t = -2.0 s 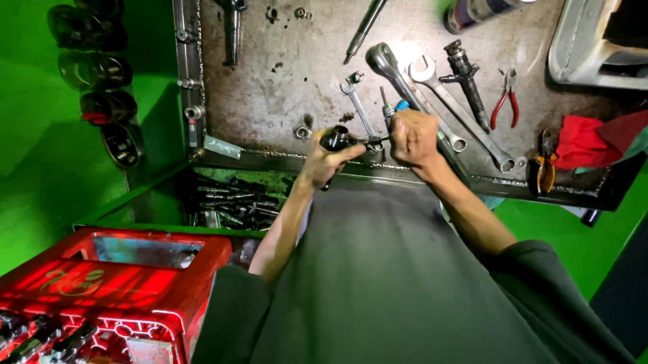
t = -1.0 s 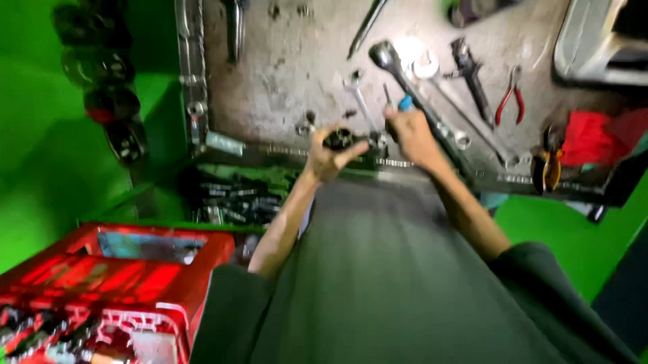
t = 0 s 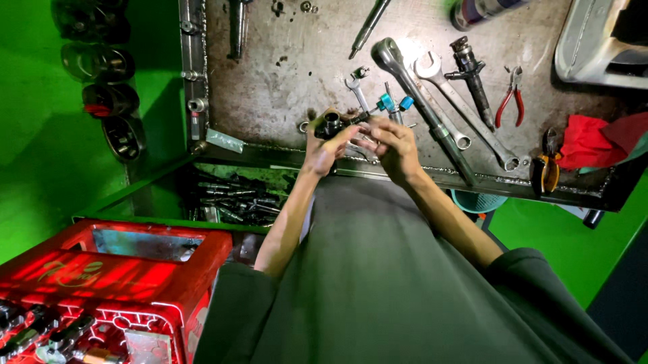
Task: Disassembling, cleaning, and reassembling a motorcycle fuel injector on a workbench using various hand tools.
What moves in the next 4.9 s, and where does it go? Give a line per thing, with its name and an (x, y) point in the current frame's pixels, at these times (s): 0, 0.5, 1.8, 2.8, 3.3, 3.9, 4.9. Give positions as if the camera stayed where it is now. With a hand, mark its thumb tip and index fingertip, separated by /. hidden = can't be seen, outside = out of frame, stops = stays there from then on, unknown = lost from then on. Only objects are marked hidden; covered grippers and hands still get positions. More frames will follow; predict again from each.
black fuel injector: (330, 127) (346, 136) (318, 130) (321, 131) (321, 117) (324, 103) (326, 124)
small open-end wrench: (362, 102) (368, 103) (385, 133) (374, 118) (371, 122) (371, 117) (375, 105)
threaded tool with teal knob: (384, 103) (389, 110) (367, 105) (365, 84) (369, 86) (375, 76) (373, 76)
left hand: (357, 128)/(350, 126) (366, 136)/(359, 127) (345, 123)/(331, 138) (336, 106)/(318, 129) (350, 110)/(338, 129) (355, 100)/(342, 107) (341, 97)/(338, 108)
right hand: (370, 128)/(368, 118) (369, 122)/(371, 136) (399, 153)/(401, 151) (389, 134)/(384, 128) (381, 143)/(380, 141) (381, 136)/(386, 153) (387, 121)/(383, 106)

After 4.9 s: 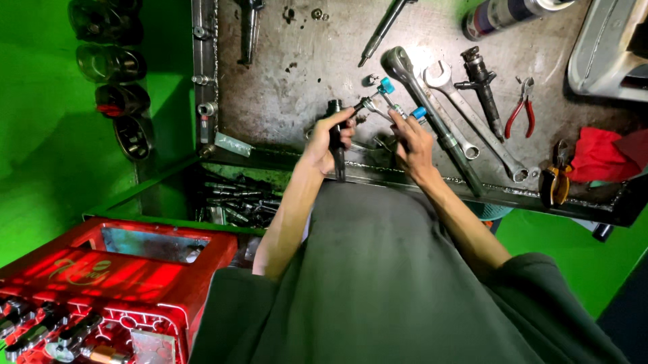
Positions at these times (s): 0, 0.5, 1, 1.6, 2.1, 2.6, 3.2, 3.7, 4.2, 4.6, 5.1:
black fuel injector: (336, 133) (329, 121) (330, 121) (325, 113) (334, 131) (337, 132) (335, 117) (338, 118) (340, 120) (348, 130) (350, 130)
small open-end wrench: (386, 117) (373, 125) (367, 130) (384, 111) (383, 114) (388, 110) (383, 110) (387, 114) (387, 120) (376, 128) (386, 135)
threaded tool with teal knob: (385, 87) (369, 96) (370, 98) (372, 79) (374, 86) (372, 82) (378, 88) (381, 87) (389, 104) (381, 100) (392, 118)
left hand: (352, 108)/(348, 118) (336, 107)/(333, 111) (346, 117)/(334, 112) (341, 100)/(336, 107) (348, 107)/(348, 119) (348, 106)/(344, 122) (351, 106)/(345, 109) (356, 101)/(351, 108) (359, 111)/(353, 115) (364, 119)/(361, 127) (365, 126)/(358, 129)
right hand: (397, 131)/(393, 116) (379, 130)/(383, 127) (372, 143)/(373, 149) (392, 133)/(388, 120) (391, 127)/(386, 114) (392, 129)/(389, 119) (388, 122)/(385, 116) (393, 124)/(390, 112) (389, 127)/(390, 126) (381, 135)/(388, 154) (387, 141)/(404, 155)

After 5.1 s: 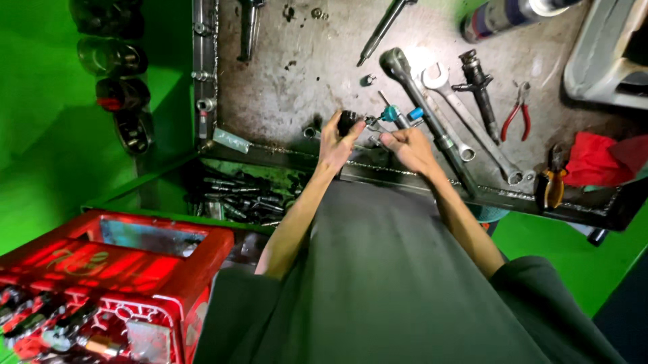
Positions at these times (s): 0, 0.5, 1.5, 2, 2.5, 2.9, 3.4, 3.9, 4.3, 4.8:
black fuel injector: (347, 125) (337, 110) (334, 108) (339, 129) (340, 121) (339, 116) (333, 105) (313, 112) (337, 143) (340, 150)
small open-end wrench: (384, 131) (385, 128) (384, 136) (384, 117) (381, 113) (378, 117) (369, 116) (381, 117) (389, 109) (390, 114)
threaded tool with teal knob: (389, 114) (380, 121) (385, 106) (384, 86) (383, 81) (387, 91) (378, 94) (350, 65) (372, 86) (378, 103)
left hand: (362, 122)/(356, 124) (354, 108)/(348, 114) (355, 101)/(335, 100) (352, 99)/(349, 110) (357, 95)/(349, 105) (356, 101)/(346, 109) (352, 93)/(338, 91) (323, 82)/(318, 91) (349, 103)/(341, 126) (358, 116)/(357, 133)
right hand: (385, 137)/(401, 152) (381, 133)/(393, 137) (390, 141)/(401, 156) (388, 127)/(383, 110) (387, 127)/(384, 106) (389, 133)/(388, 113) (374, 128)/(379, 133) (387, 123)/(384, 123) (394, 118)/(385, 105) (398, 119)/(386, 110)

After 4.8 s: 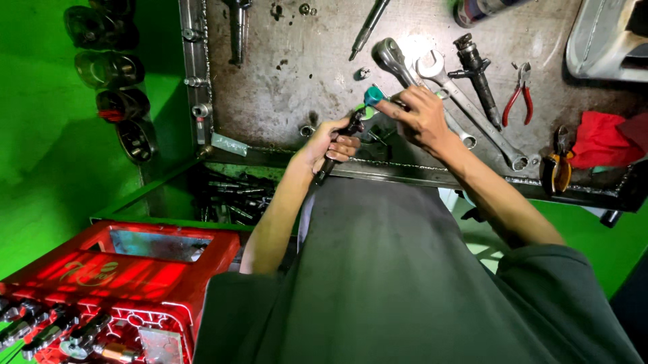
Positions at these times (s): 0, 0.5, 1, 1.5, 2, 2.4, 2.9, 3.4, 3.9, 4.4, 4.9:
black fuel injector: (337, 147) (350, 130) (351, 114) (330, 98) (322, 123) (334, 128) (339, 133) (344, 134) (334, 116) (327, 121) (314, 116)
small open-end wrench: (386, 106) (383, 132) (384, 125) (366, 129) (379, 126) (378, 109) (379, 103) (379, 105) (363, 113) (352, 129) (349, 120)
threaded tool with teal knob: (373, 96) (384, 144) (380, 133) (374, 87) (361, 73) (374, 70) (370, 73) (375, 77) (373, 91) hidden hidden
left hand: (353, 110)/(353, 128) (365, 110)/(358, 132) (361, 106)/(359, 122) (336, 82)/(334, 91) (337, 105)/(332, 115) (342, 96)/(334, 118) (343, 102)/(343, 118) (349, 104)/(354, 113) (349, 108)/(334, 107) (332, 124)/(330, 102) (318, 135)/(318, 114)
right hand: (394, 111)/(382, 102) (387, 133)/(393, 123) (386, 135)/(390, 137) (362, 107)/(363, 133) (375, 125)/(380, 140) (373, 111)/(368, 99) (377, 106)/(374, 100) (373, 108)/(371, 100) (362, 127)/(368, 123) (366, 144)/(373, 147) (365, 134)/(365, 134)

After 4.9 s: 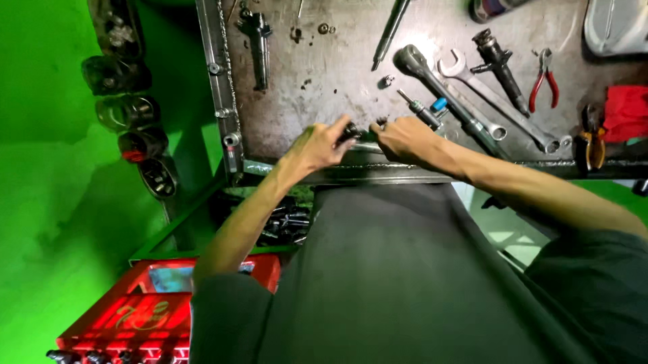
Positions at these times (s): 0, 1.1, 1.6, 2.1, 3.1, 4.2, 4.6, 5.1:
black fuel injector: (348, 133) (358, 142) (340, 125) (341, 132) (344, 115) (326, 127) (340, 135) (334, 119)
small open-end wrench: (375, 132) (385, 111) (376, 120) (361, 135) (385, 138) (383, 109) (380, 108) (369, 110)
threaded tool with teal knob: hidden (387, 82) (380, 92) (362, 144) (394, 112) (360, 71) (361, 72) (369, 79)
left hand: (355, 151)/(352, 131) (358, 102)/(352, 132) (355, 111)/(346, 117) (345, 145)/(343, 123) (364, 116)/(347, 101) (335, 94)/(331, 106) (344, 97)/(350, 111) (346, 103)/(339, 112)
right hand: (393, 144)/(392, 143) (399, 115)/(385, 101) (382, 126)/(374, 107) (368, 138)/(371, 137) (379, 124)/(377, 154) (384, 118)/(381, 108) (378, 112)/(371, 101) (374, 123)/(366, 100)

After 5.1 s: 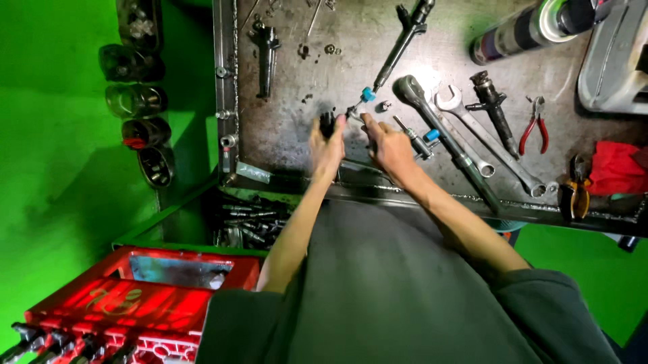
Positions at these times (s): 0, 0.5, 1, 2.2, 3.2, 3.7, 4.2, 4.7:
black fuel injector: (328, 128) (340, 159) (334, 154) (348, 181) (325, 126) (334, 111) (338, 158) (353, 170)
small open-end wrench: (364, 124) (362, 160) (371, 159) (382, 168) (371, 112) (369, 116) (365, 154) (386, 160)
threaded tool with teal knob: (367, 95) (360, 172) (402, 158) (402, 203) (368, 68) (372, 92) (411, 172) (383, 194)
left hand: (341, 114)/(334, 122) (341, 166)/(345, 147) (361, 159)/(351, 137) (350, 201)/(358, 173) (333, 95)/(334, 115) (348, 114)/(332, 98) (361, 158)/(357, 141) (362, 180)/(364, 159)
right hand: (367, 137)/(363, 115) (372, 173)/(375, 171) (359, 161)/(350, 153) (375, 164)/(380, 153) (373, 116)/(366, 99) (371, 133)/(369, 120) (358, 157)/(367, 159) (396, 136)/(398, 139)

